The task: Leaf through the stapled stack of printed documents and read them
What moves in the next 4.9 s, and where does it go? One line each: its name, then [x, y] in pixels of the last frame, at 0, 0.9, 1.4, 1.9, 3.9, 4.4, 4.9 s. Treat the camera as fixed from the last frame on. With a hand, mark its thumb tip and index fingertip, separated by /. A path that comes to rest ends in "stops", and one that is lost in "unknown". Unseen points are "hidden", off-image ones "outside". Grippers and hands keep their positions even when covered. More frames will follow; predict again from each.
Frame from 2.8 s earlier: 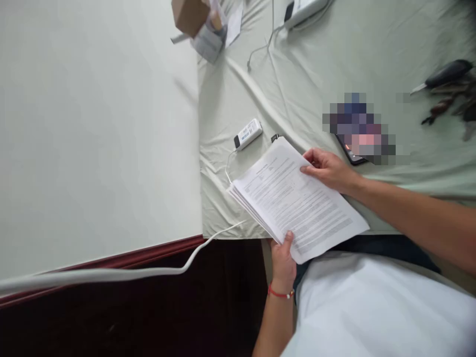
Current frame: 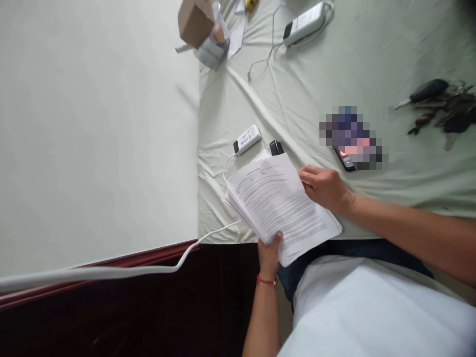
stack of printed white documents: [283, 207] [283, 208] [276, 233] [281, 207] [281, 240] [281, 240] [283, 210]
right hand: [301, 179]/[297, 186] [311, 226]/[308, 220] [326, 247]/[321, 243] [291, 190]/[289, 192] [338, 257]/[327, 245] [329, 253]/[327, 245] [312, 197]/[287, 201]

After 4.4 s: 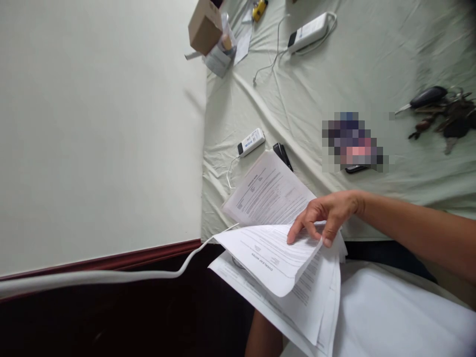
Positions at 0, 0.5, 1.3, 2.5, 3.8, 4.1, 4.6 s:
stack of printed white documents: [283, 238] [285, 211] [294, 206] [253, 187] [267, 181] [275, 217] [275, 224]
right hand: [328, 250]/[327, 243] [312, 197]/[289, 201] [301, 170]/[299, 167] [262, 187]/[263, 163] [280, 199]/[283, 181] [283, 212]/[291, 208] [291, 223]/[298, 221]

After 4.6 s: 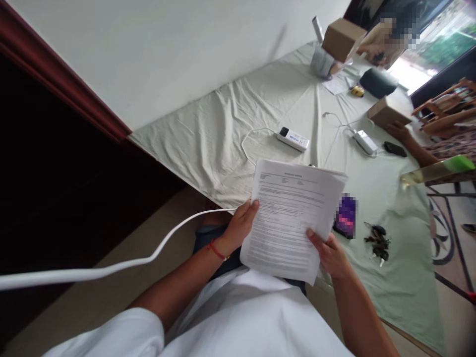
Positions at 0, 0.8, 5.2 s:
stack of printed white documents: [292, 220] [280, 238] [289, 226]
left hand: [263, 200]/[271, 200] [267, 213]/[277, 216] [272, 196]/[272, 199]
right hand: [307, 231]/[299, 231] [297, 189]/[290, 183] unknown

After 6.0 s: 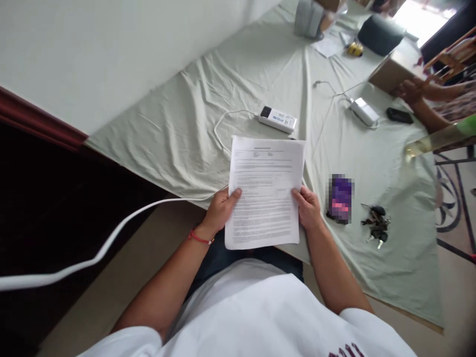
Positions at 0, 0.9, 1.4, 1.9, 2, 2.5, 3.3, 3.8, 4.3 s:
left hand: [243, 188]/[249, 188] [249, 198]/[253, 192] [247, 199]/[250, 191] [249, 200]/[252, 194] [250, 201]/[252, 193] [253, 203]/[254, 196] [255, 201]/[254, 198] [256, 198]/[253, 197] [254, 203]/[251, 203]
right hand: [293, 189]/[288, 187] [299, 189]/[301, 193] [297, 190]/[298, 194] [300, 188]/[302, 192] [299, 189]/[302, 192] [301, 187]/[304, 192] [303, 190]/[302, 191] [286, 203]/[286, 204] [296, 196]/[289, 197]

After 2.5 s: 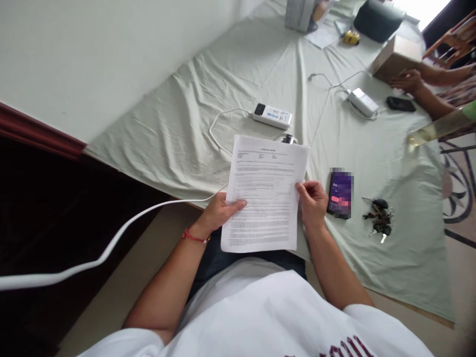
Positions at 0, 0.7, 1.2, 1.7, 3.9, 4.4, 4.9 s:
stack of printed white documents: [264, 193] [265, 193] [263, 193] [264, 196] [254, 191] [253, 199] [259, 191]
right hand: [297, 183]/[301, 188] [300, 186]/[298, 187] [282, 200]/[282, 201] [292, 193]/[285, 194] [279, 235]/[278, 234] [286, 244]/[285, 242] unknown

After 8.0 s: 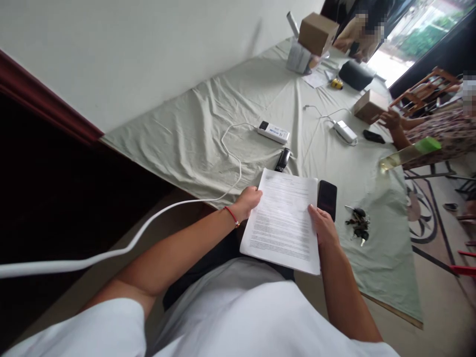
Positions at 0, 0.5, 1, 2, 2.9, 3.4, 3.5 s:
stack of printed white documents: [284, 219] [287, 213] [289, 211] [284, 213] [283, 214] [258, 213] [261, 204]
left hand: [265, 194]/[265, 197] [265, 191]/[265, 192] [265, 189]/[264, 192] [266, 186]/[270, 194] [271, 195]/[265, 200] [238, 202]/[240, 215] [237, 199]/[243, 207]
right hand: [306, 205]/[304, 209] [306, 201]/[306, 205] [311, 199]/[309, 206] [274, 146]/[275, 141] [273, 146]/[271, 148] unknown

